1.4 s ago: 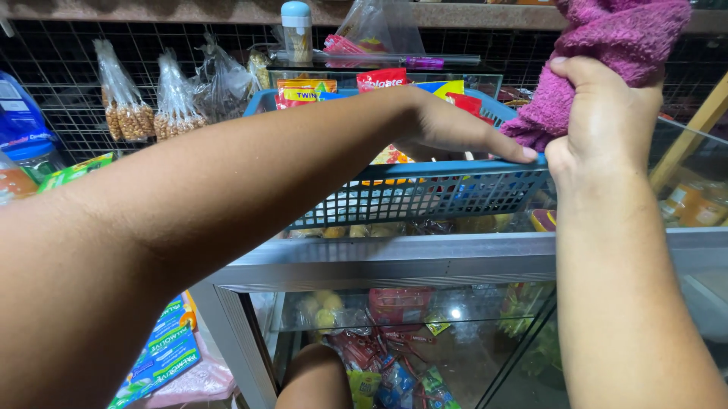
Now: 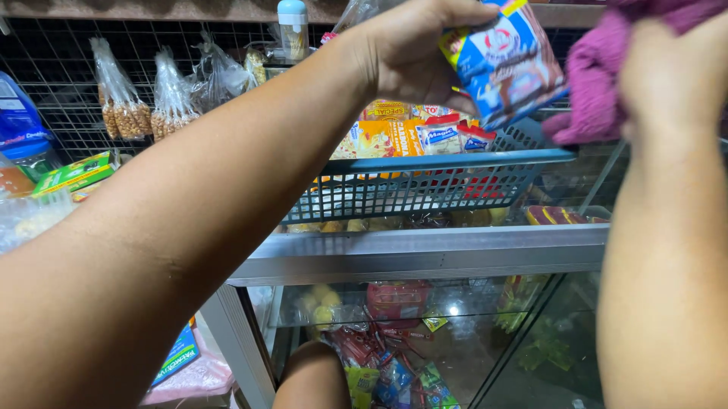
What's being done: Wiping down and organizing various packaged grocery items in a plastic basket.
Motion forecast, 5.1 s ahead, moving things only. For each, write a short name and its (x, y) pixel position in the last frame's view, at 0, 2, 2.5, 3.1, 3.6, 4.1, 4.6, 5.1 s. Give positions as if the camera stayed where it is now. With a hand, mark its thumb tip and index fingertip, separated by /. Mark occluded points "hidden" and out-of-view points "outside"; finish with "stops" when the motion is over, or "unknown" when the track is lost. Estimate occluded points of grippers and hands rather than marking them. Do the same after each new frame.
purple cloth: (614, 62) (625, 115) (511, 162) stops
blue Bear Brand sachet: (504, 62) (458, 140) stops
left hand: (500, 18)/(508, 48) (366, 57)/(346, 82) (325, 102)/(317, 130) (305, 105)/(303, 135) (269, 71)/(285, 68) (276, 65)/(287, 74) (280, 72)/(294, 78) (319, 69)/(316, 113)
right hand: (630, 7)/outside (580, 126)/(591, 124) (403, 166)/(394, 168) (388, 195)/(380, 195) (344, 175)/(331, 177) (344, 180)/(336, 184) (353, 185)/(352, 187) (328, 127)/(310, 115)

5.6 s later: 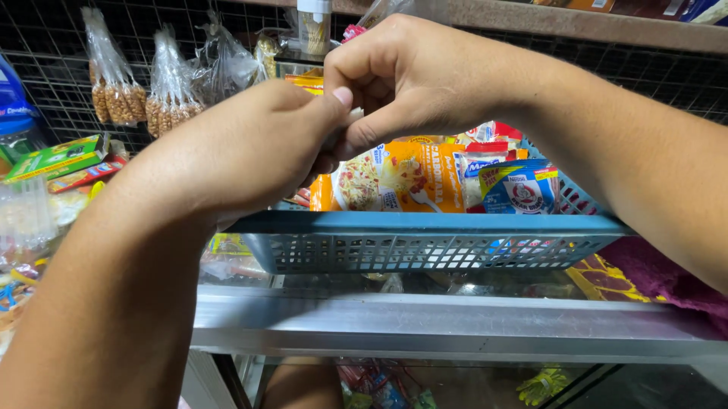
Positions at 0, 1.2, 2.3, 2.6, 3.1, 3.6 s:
left hand: (348, 93)/(324, 163) (341, 55)/(356, 75) (333, 196)/(325, 146) (323, 192)/(339, 142) (319, 193)/(350, 144) (335, 173)/(345, 165)
right hand: (344, 153)/(350, 129) (311, 66)/(321, 105) (371, 138)/(366, 134) (358, 119)/(348, 106) (370, 140)/(371, 135) (368, 152)/(382, 139)

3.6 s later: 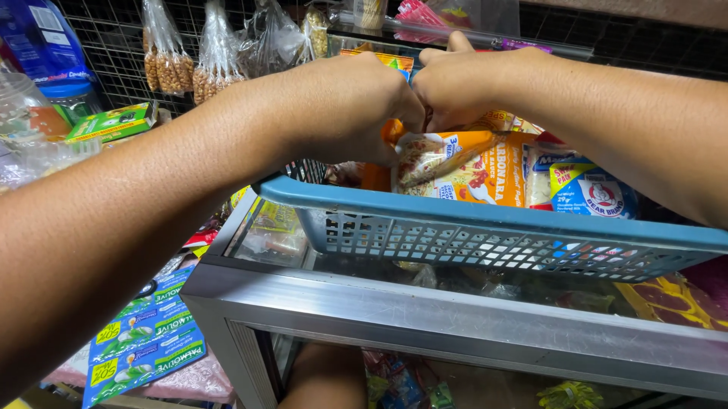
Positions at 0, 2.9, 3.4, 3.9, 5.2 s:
small orange razor blade box: (392, 130) (474, 56) (465, 47) (451, 36) (471, 8)
right hand: (421, 138)/(437, 124) (505, 70)/(491, 88) (496, 59)/(481, 66) (466, 39)/(431, 35) (486, 28)/outside

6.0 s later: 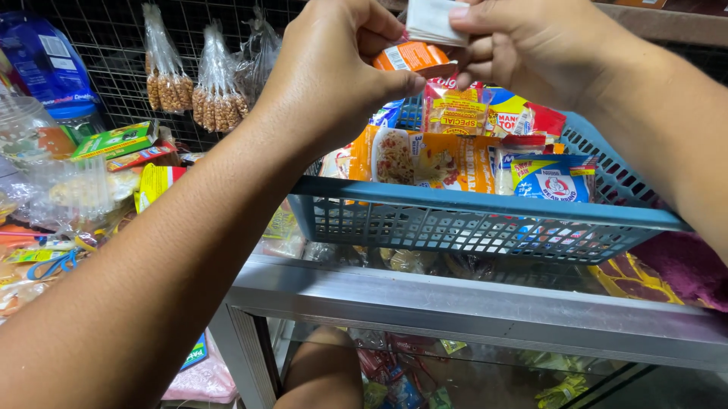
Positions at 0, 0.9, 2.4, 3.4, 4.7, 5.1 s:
small orange razor blade box: (412, 58) (418, 54) (421, 52) (412, 43) (397, 45) (398, 41)
stack of white wrapped razor blades: (436, 19) (480, 53) (453, 41) (451, 14) (445, 47) (437, 39)
left hand: (420, 86)/(401, 44) (410, 14)/(408, 57) (422, 26)/(426, 79) (425, 41)/(426, 64) (432, 50)/(408, 70) (415, 59)/(389, 78)
right hand: (454, 21)/(444, 24) (489, 42)/(497, 54) (447, 46)/(440, 43) (462, 4)/(481, 11) (437, 31)/(425, 27) (430, 21)/(417, 12)

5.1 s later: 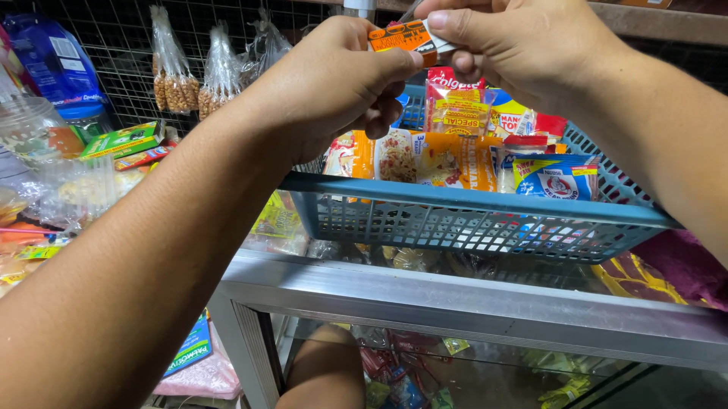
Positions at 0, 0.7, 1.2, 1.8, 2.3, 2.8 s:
small orange razor blade box: (402, 41) (405, 36) (387, 170) hidden hidden hidden
left hand: (418, 59)/(392, 77) (430, 46)/(417, 79) (364, 103)/(344, 118) (382, 128)/(348, 149) (396, 134)/(357, 166) (396, 128)/(355, 153)
right hand: (433, 21)/(420, 13) outside/(377, 58) (409, 167)/(396, 166) (396, 179)/(394, 182) (397, 195)/(404, 198) (394, 202)/(412, 197)

